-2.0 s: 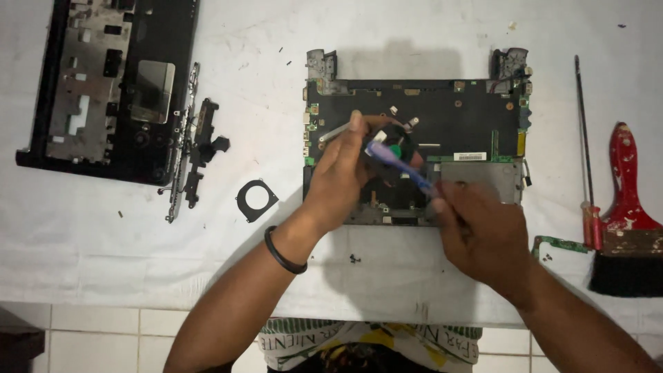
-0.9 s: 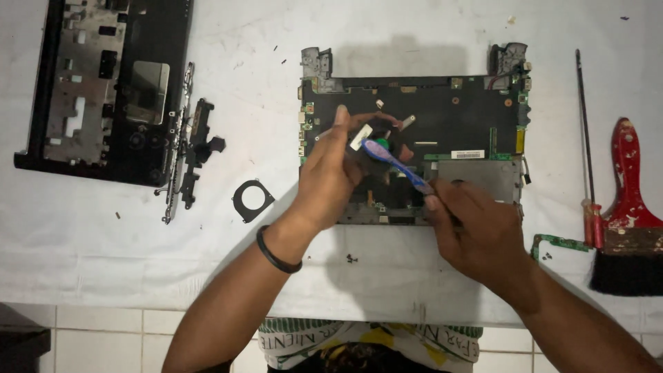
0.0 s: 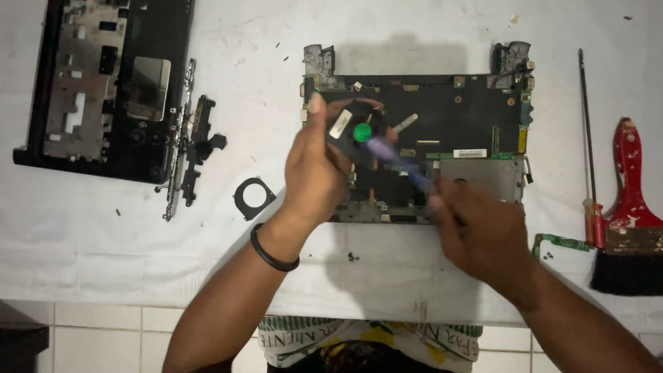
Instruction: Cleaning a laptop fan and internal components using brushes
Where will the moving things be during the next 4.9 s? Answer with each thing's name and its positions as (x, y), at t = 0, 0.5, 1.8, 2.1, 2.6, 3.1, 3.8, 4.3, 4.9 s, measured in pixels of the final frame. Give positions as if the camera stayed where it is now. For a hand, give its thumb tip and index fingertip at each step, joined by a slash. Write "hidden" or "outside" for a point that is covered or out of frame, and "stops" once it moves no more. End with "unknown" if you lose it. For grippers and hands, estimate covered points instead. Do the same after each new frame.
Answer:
black laptop fan with green sticker: (359, 131) (366, 137) (382, 154) (380, 155) (384, 155) (384, 150) (391, 139) (397, 143) (394, 149)
blue and purple toothbrush: (411, 172) (409, 175) (421, 161) (405, 179) (421, 171) (426, 178) (455, 160) (498, 142) (471, 142)
left hand: (310, 107)/(364, 111) (326, 104)/(386, 115) (349, 108)/(406, 140) (357, 110)/(409, 140) (356, 117)/(409, 137) (368, 141)/(397, 131) (394, 154)/(386, 111) (402, 166)/(387, 106) (404, 174)/(396, 103)
right hand: (433, 195)/(436, 183) (436, 197)/(439, 182) (427, 196)/(433, 196) (430, 197)/(431, 187) (446, 191)/(442, 176) (447, 200)/(439, 198) (470, 184)/(460, 175) (490, 181)/(482, 169) (474, 174)/(471, 166)

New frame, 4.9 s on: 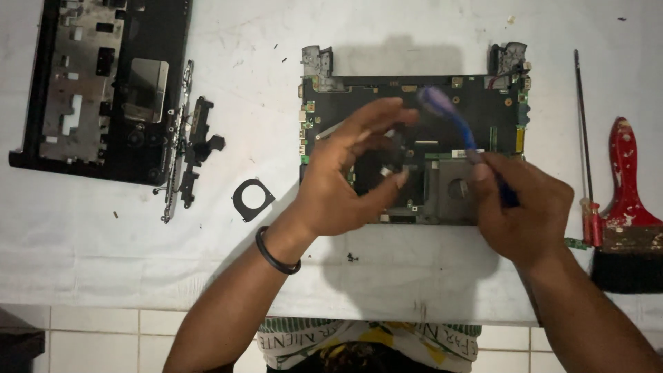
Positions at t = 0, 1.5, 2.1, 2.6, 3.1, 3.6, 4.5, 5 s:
black laptop fan with green sticker: (394, 149) (360, 137) (424, 185) (398, 135) (394, 134) (384, 128) (374, 122) (380, 134)
blue and purple toothbrush: (469, 142) (451, 164) (457, 182) (445, 155) (435, 158) (438, 159) (462, 154) (429, 171)
left hand: (404, 174)/(396, 104) (368, 126)/(360, 88) (411, 167)/(416, 146) (384, 140)/(377, 136) (384, 141)/(378, 140) (374, 131)/(365, 129) (364, 125)/(358, 122) (363, 124)/(378, 95)
right hand: (473, 174)/(470, 166) (469, 184)/(462, 176) (447, 206)/(457, 200) (465, 184)/(459, 186) (463, 182)/(459, 185) (469, 180)/(467, 183) (480, 167)/(476, 163) (453, 190)/(449, 181)

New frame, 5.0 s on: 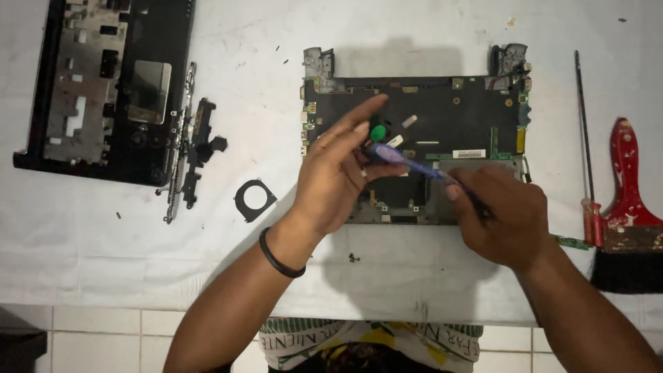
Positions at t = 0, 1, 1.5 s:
black laptop fan with green sticker: (381, 135) (396, 126) (392, 126)
blue and purple toothbrush: (430, 172) (441, 155) (438, 159)
left hand: (364, 125)/(379, 97) (362, 118)/(403, 152) (359, 117)/(405, 145)
right hand: (454, 191)/(450, 182) (464, 182)/(458, 171) (469, 180)/(462, 179)

